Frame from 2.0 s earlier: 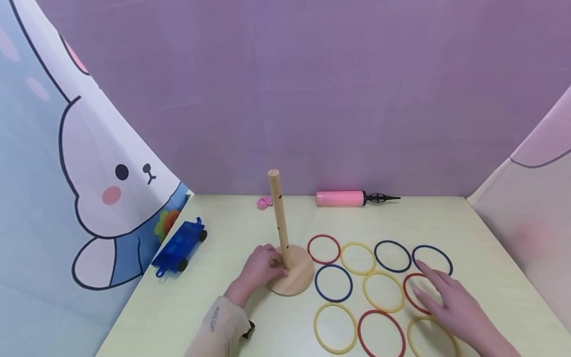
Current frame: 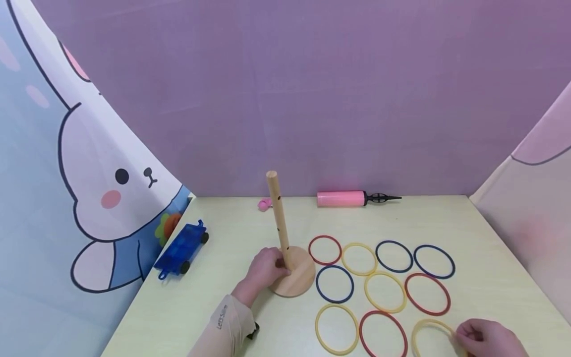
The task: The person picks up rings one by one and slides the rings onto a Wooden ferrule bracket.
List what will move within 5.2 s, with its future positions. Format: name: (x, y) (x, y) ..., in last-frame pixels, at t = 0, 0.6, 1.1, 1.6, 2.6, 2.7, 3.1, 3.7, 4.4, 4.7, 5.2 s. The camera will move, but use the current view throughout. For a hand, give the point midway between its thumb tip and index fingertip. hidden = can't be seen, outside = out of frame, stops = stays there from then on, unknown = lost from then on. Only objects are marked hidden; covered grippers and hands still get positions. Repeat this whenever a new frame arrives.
yellow plastic ring: (439, 343) (407, 329) (372, 320) (342, 310) (309, 285) (305, 281) (294, 267) (283, 241) (276, 200) (275, 196) (274, 195)
right hand: (453, 340) (419, 315) (383, 303) (355, 294) (324, 269) (321, 266) (310, 251) (302, 223) (298, 186) stops

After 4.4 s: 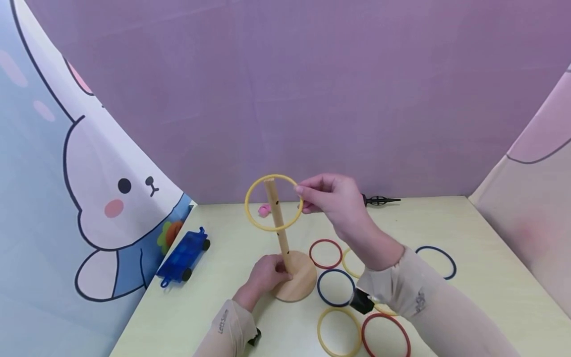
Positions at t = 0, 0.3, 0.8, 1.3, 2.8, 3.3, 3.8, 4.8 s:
yellow plastic ring: (274, 203) (273, 199) (272, 199) (272, 211) (286, 257) (288, 264) (291, 268) (289, 276)
right hand: (295, 189) (295, 187) (294, 187) (292, 199) (300, 247) (303, 254) (304, 259) (302, 268)

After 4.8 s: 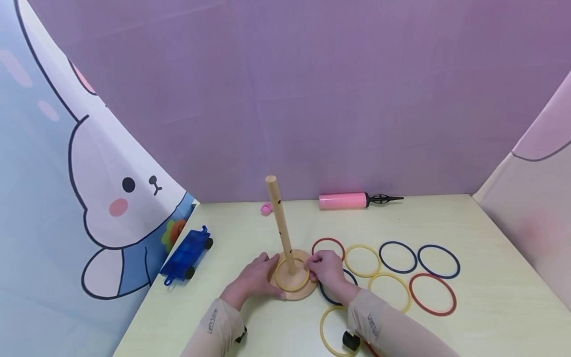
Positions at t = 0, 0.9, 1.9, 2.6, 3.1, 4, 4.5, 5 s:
red plastic ring: (328, 252) (328, 252) (328, 253) (328, 251) (327, 245) (315, 248) (298, 252) (283, 240)
right hand: (305, 266) (333, 244) (340, 248) (340, 248) (340, 239) (331, 238) (315, 242) (302, 229)

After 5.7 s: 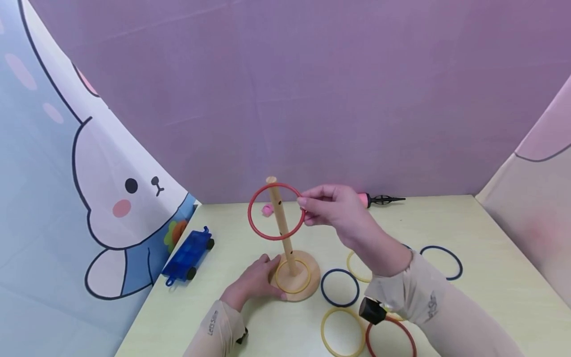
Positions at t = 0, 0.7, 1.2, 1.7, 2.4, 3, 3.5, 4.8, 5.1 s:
red plastic ring: (277, 211) (281, 201) (288, 225) (292, 246) (293, 267) (294, 273) stops
right hand: (298, 201) (300, 194) (305, 218) (307, 239) (306, 261) (306, 268) (309, 266) (342, 271) (344, 271)

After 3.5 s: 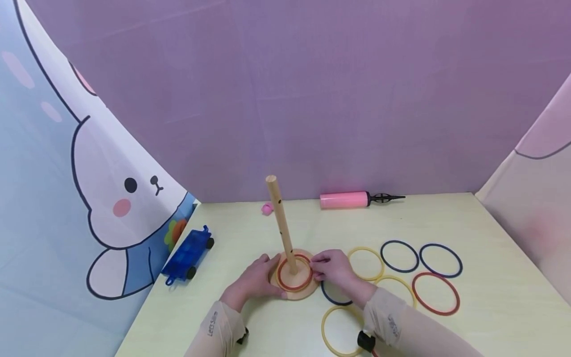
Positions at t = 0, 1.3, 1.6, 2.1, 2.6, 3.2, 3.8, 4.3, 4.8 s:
blue plastic ring: (340, 286) (340, 285) (340, 286) (340, 287) (339, 285) (331, 276) (314, 271) (293, 268) (277, 251)
right hand: (309, 265) (342, 269) (344, 270) (344, 271) (343, 270) (338, 262) (325, 258) (308, 256) (295, 240)

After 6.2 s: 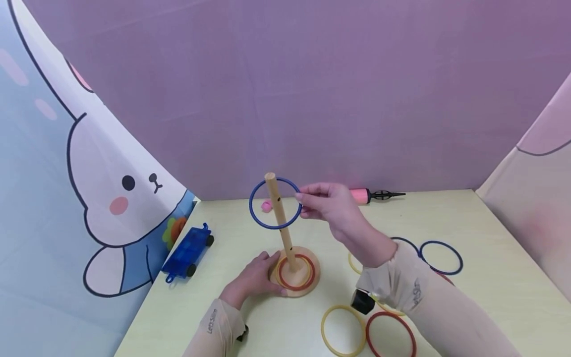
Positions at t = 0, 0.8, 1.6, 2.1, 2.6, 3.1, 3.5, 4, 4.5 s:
blue plastic ring: (276, 203) (289, 243) (295, 269) stops
right hand: (295, 195) (304, 238) (307, 262) (314, 260) (357, 246) (401, 247) (439, 257) (466, 263) (465, 265)

